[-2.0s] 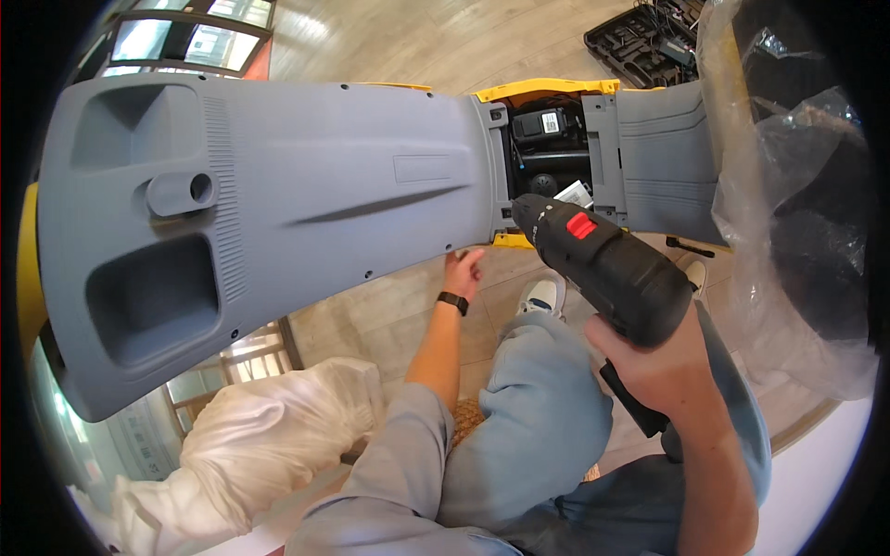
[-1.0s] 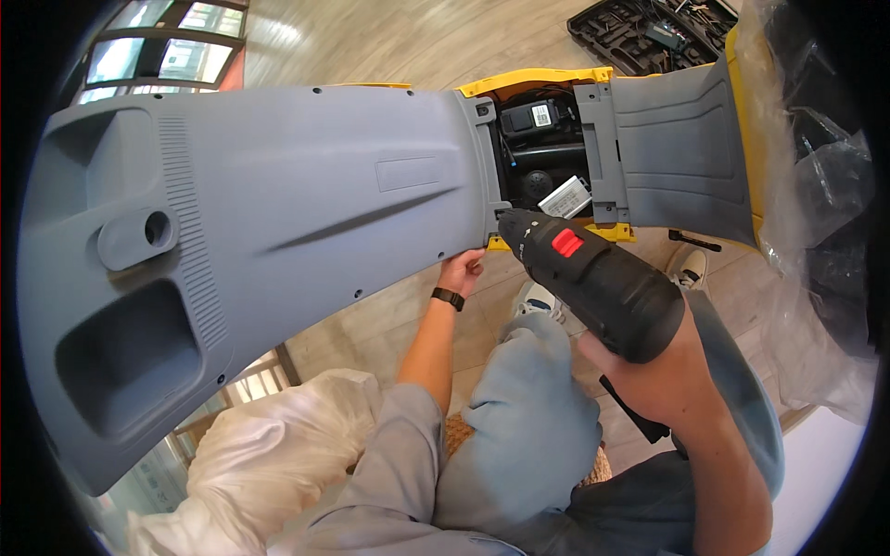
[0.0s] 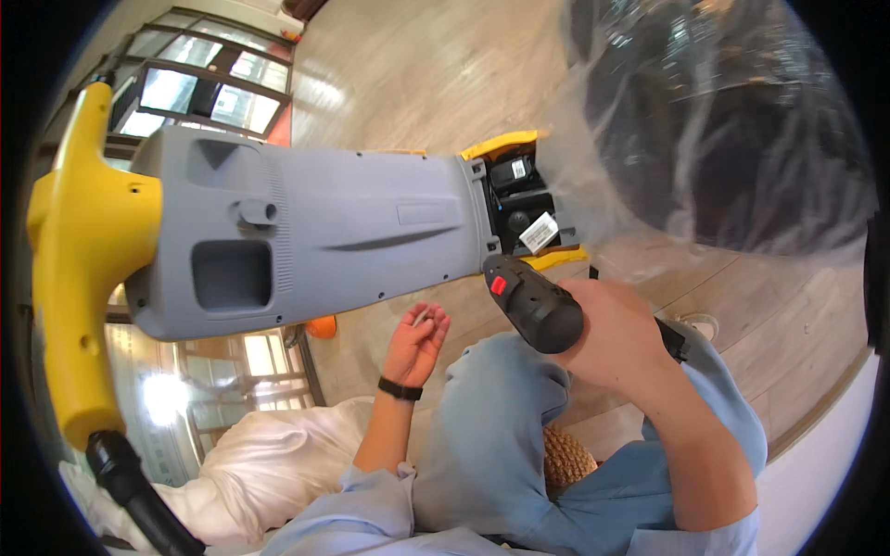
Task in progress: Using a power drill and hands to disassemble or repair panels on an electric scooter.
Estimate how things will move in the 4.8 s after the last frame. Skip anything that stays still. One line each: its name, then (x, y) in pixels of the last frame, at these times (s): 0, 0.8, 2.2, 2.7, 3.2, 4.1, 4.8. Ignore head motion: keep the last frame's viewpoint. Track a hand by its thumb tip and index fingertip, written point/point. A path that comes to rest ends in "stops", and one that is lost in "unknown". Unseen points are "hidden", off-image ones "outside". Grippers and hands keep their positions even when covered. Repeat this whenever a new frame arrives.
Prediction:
black cordless power drill: (537, 307) (748, 382) hidden hidden hidden (750, 19) hidden
left hand: (433, 326)/(432, 311) (669, 484)/(697, 483) outside outside (620, 25)/(617, 33) (609, 74)/(607, 81) unknown
right hand: (555, 334)/(560, 310) (712, 422)/(704, 404) unknown

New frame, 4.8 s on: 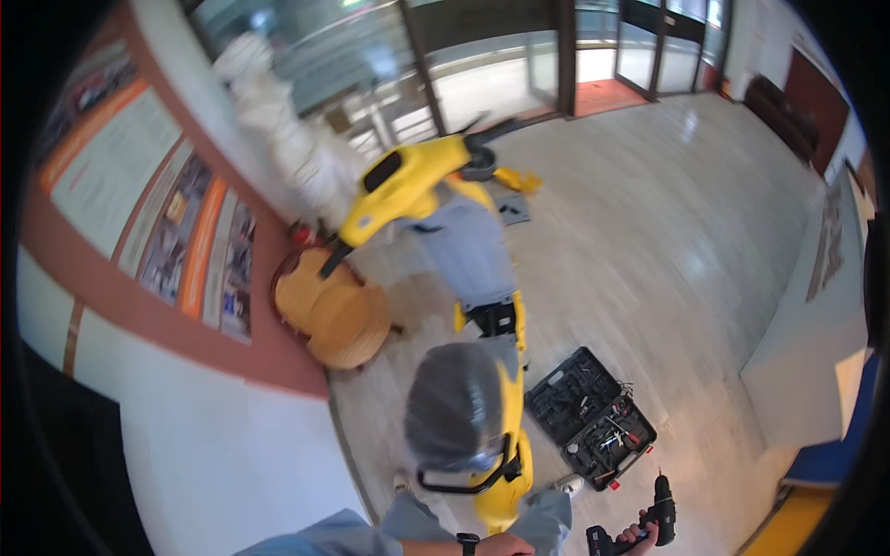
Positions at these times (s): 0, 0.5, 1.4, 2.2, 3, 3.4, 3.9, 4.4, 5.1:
black cordless power drill: (661, 517) (387, 448) (403, 342) (438, 305) (468, 345) (433, 308) (340, 362) (368, 444) (402, 429)
left hand: (530, 552)/(524, 552) (316, 480)/(315, 489) (330, 346)/(328, 350) (388, 299)/(393, 294) (403, 299)/(402, 296) (406, 294)/(401, 289) (411, 299)/(406, 294) (415, 291)/(409, 285) (409, 281)/(404, 274)
right hand: (646, 524)/(640, 517) (389, 472)/(378, 461) (385, 343)/(387, 344) (425, 306)/(435, 307) (463, 338)/(460, 338) (425, 328)/(448, 321) (341, 371)/(340, 373) (366, 431)/(351, 450) (394, 417)/(393, 437)

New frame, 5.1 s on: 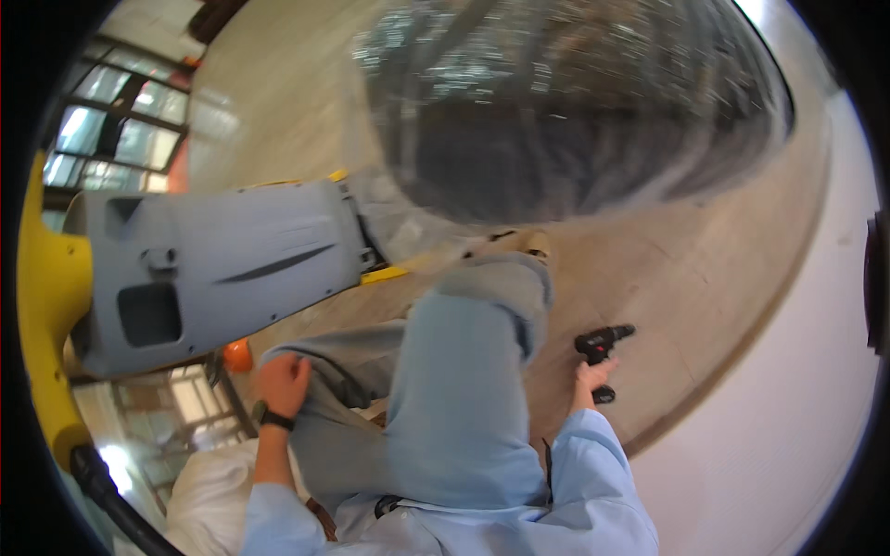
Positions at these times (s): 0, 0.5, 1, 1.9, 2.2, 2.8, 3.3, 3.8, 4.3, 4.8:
black cordless power drill: (601, 346) (609, 344) (567, 360) hidden hidden hidden hidden hidden hidden hidden
yellow side trim panel: (385, 275) (385, 275) (385, 275) (430, 274) (433, 274) (430, 272) (427, 269) (425, 273) (418, 278) (423, 266)
left hand: (306, 361)/(295, 373) (330, 304)/(334, 316) (308, 295)/(310, 300) (371, 282)/(370, 284) (383, 283)/(359, 286) (381, 281)/(361, 284) (379, 277)/(359, 282) stops
right hand: (585, 364)/(617, 357) (589, 359)/(621, 357) (321, 315)/(325, 318) (395, 278)/(400, 279) (396, 282)/(401, 281) (392, 284)/(399, 284) (414, 277)/(416, 271) (424, 275)/(423, 268) (430, 283)/(423, 277) (411, 275)/(415, 272)

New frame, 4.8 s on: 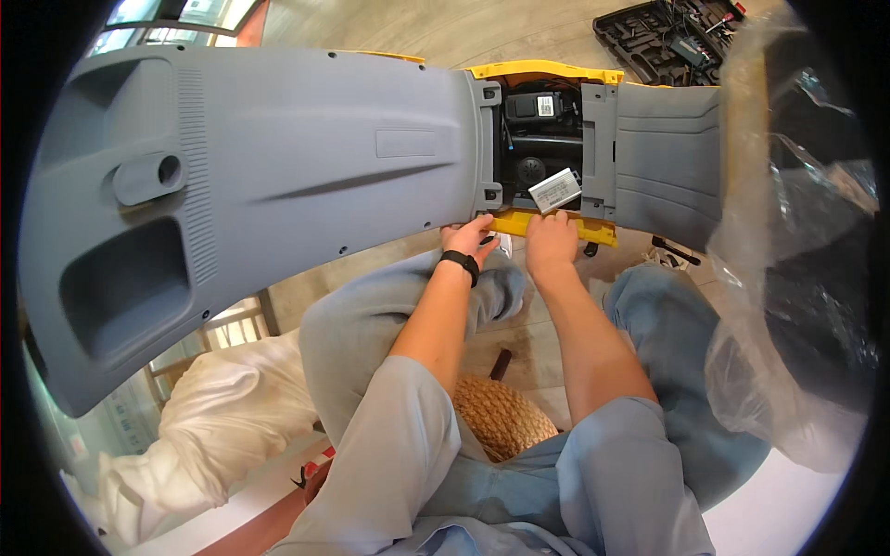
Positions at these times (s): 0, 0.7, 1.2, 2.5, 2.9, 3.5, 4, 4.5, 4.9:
left hand: (488, 216)/(461, 211) (350, 243)/(361, 234) (352, 248)/(356, 243) (476, 222)/(489, 216) (497, 210)/(507, 198) (501, 219)/(501, 210) (494, 220)/(502, 211) (488, 204)/(499, 203) (447, 219)/(449, 220)
right hand: (534, 232)/(539, 229) (485, 201)/(503, 193) (483, 208)/(497, 195) (496, 233)/(501, 226) (497, 229)/(502, 222) (502, 227)/(507, 222) (500, 225)/(503, 218) (499, 222)/(499, 219) (495, 227)/(496, 223)

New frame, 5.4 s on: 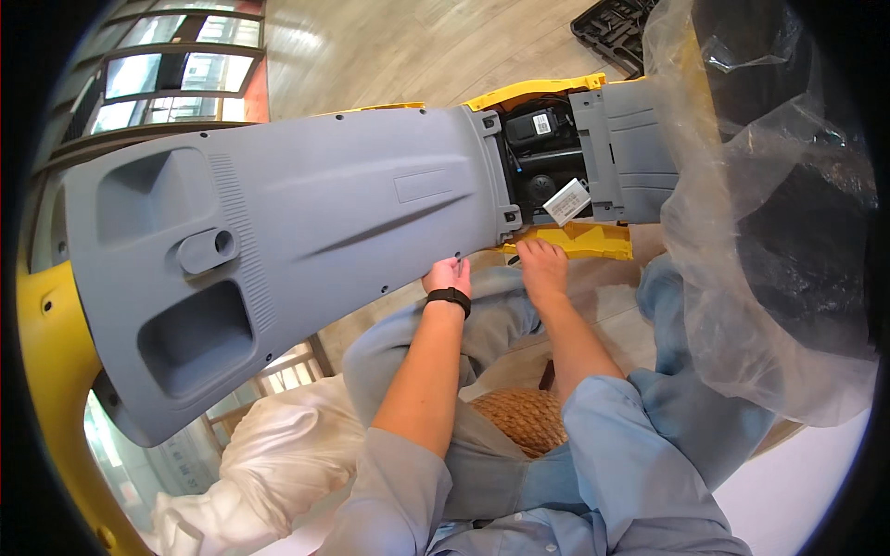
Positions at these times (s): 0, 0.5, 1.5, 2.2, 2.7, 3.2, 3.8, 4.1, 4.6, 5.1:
yellow side trim panel: (573, 242) (574, 239) (574, 243) (558, 223) stops
left hand: (451, 258)/(439, 252) (466, 256)/(445, 247) (488, 250)/(467, 239) (389, 444)/(405, 434) (269, 295)/(280, 294) (316, 252)/(338, 240) (313, 250)/(326, 245) (309, 254)/(320, 246) (311, 261)/(318, 253) (307, 269)/(321, 260)
right hand: (523, 255)/(522, 250) (524, 251)/(523, 245) (530, 255)/(529, 252) (456, 270)/(458, 259) (299, 369)/(290, 349) (286, 349)/(271, 301) (271, 370)/(254, 329) (257, 373)/(248, 344) (226, 393)/(212, 370) (221, 379)/(204, 348)

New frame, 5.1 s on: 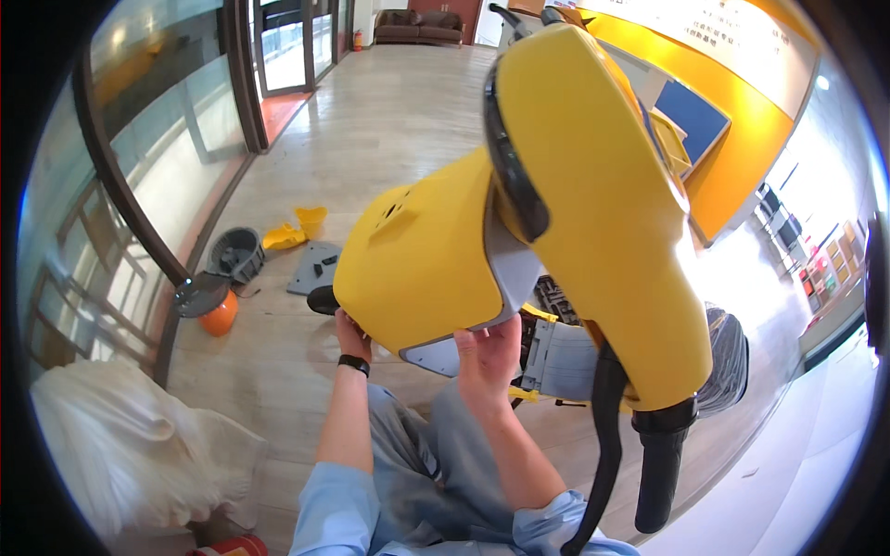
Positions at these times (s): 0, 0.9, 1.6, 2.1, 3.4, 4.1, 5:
left hand: (341, 303)/(358, 307) (486, 312)/(495, 311) (489, 308)/(494, 315) (498, 317)/(496, 324) (503, 311)/(500, 304) (509, 302)/(499, 305) (387, 367)/(390, 367)
right hand: (461, 327)/(483, 302) (448, 330)/(466, 315) (454, 330)/(474, 306) (458, 331)/(475, 304) (459, 331)/(481, 298) (472, 317)/(471, 317) (482, 325)/(490, 305)

